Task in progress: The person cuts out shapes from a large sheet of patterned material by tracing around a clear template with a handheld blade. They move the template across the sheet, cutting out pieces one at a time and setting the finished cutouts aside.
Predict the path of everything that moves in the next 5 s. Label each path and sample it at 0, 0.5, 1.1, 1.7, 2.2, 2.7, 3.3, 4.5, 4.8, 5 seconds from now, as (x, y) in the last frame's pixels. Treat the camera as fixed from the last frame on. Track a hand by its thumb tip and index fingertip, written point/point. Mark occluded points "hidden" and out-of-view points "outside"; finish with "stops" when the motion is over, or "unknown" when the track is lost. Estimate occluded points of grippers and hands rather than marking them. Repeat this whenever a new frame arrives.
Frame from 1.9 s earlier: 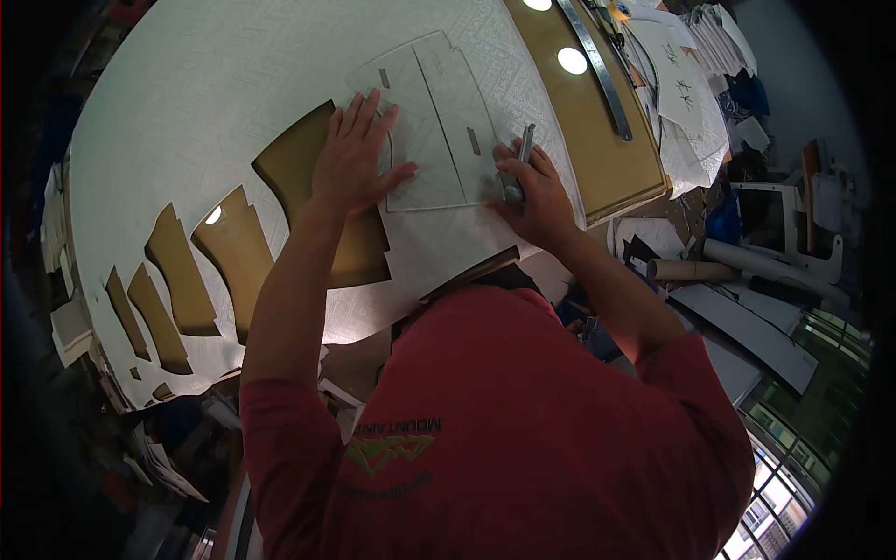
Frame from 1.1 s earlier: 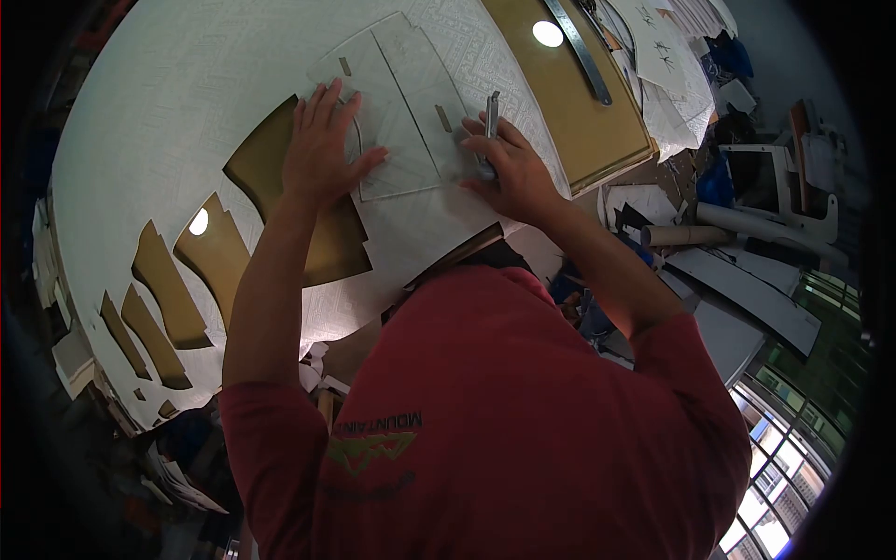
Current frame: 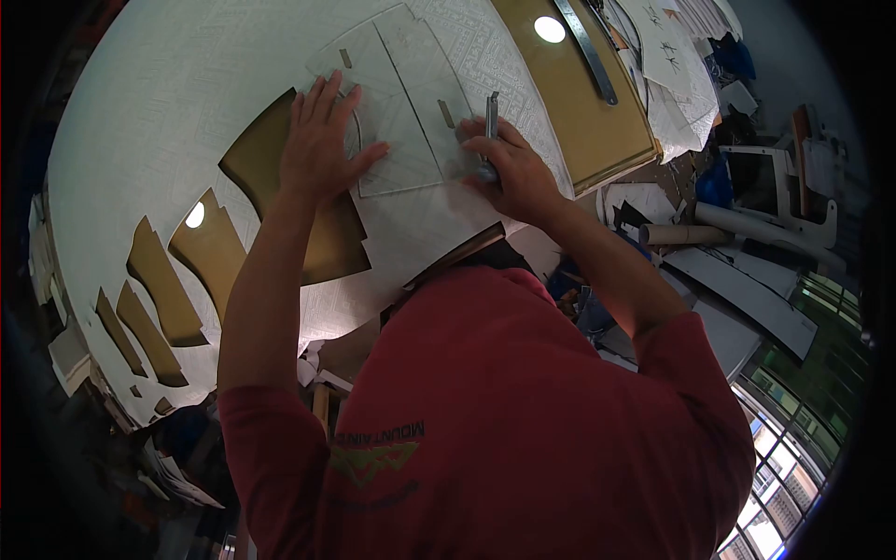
gray metal utility knife: (491, 133) (489, 133) (489, 133) (489, 133) (488, 134) (487, 135) (486, 134) (519, 159) (543, 172) (532, 170)
right hand: (469, 181)/(469, 147) (471, 180)/(469, 148) (471, 181)/(469, 146) (470, 181)/(467, 146) (468, 180)/(469, 148) (471, 181)/(467, 147) (468, 181)/(470, 149) (497, 190)/(499, 171) (526, 184)/(522, 167) (523, 181)/(518, 166)

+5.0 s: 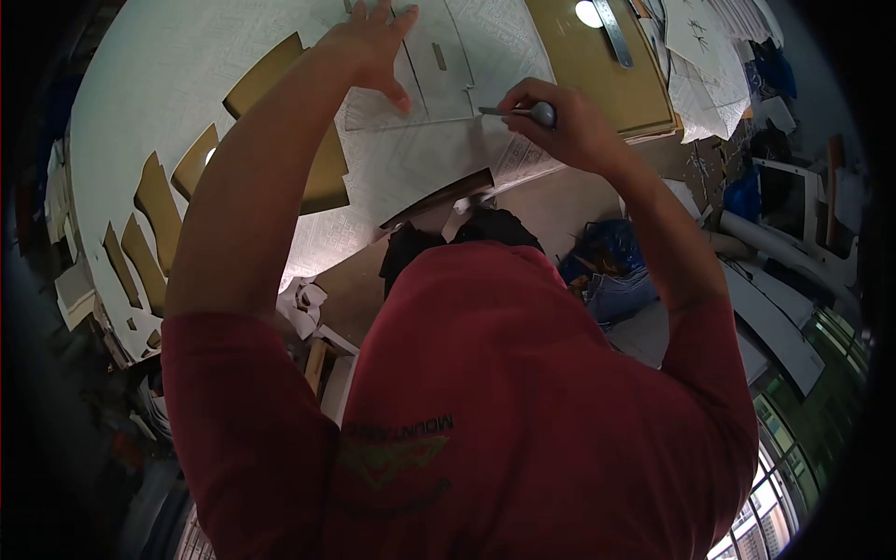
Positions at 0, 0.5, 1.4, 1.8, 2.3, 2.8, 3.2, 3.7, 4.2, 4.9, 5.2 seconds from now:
gray metal utility knife: (522, 112) (505, 105) (435, 153) (502, 135) (493, 125) (516, 92) (520, 72) (513, 73) (515, 95) outside outside
right hand: (511, 122)/(506, 107) (493, 117)/(491, 105) (413, 161)/(415, 150) (488, 129)/(500, 124) (478, 124)/(489, 118) (503, 93)/(510, 81) (509, 82)/(507, 73) (502, 87)/(500, 78) (498, 94)/(506, 90) outside outside

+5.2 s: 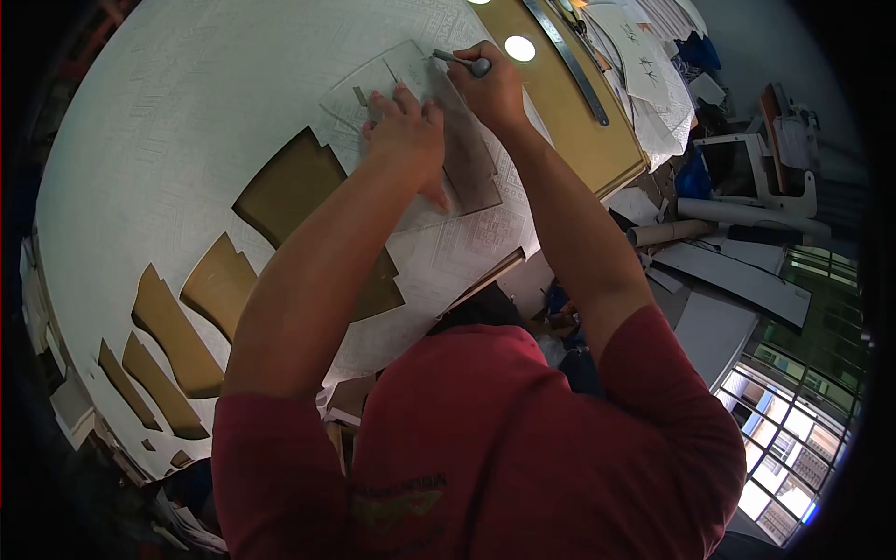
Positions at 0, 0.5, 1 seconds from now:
gray metal utility knife: (465, 62) (462, 37) (460, 39)
right hand: (447, 69)/(458, 61) (459, 50)/(454, 42) (458, 49)/(454, 43)

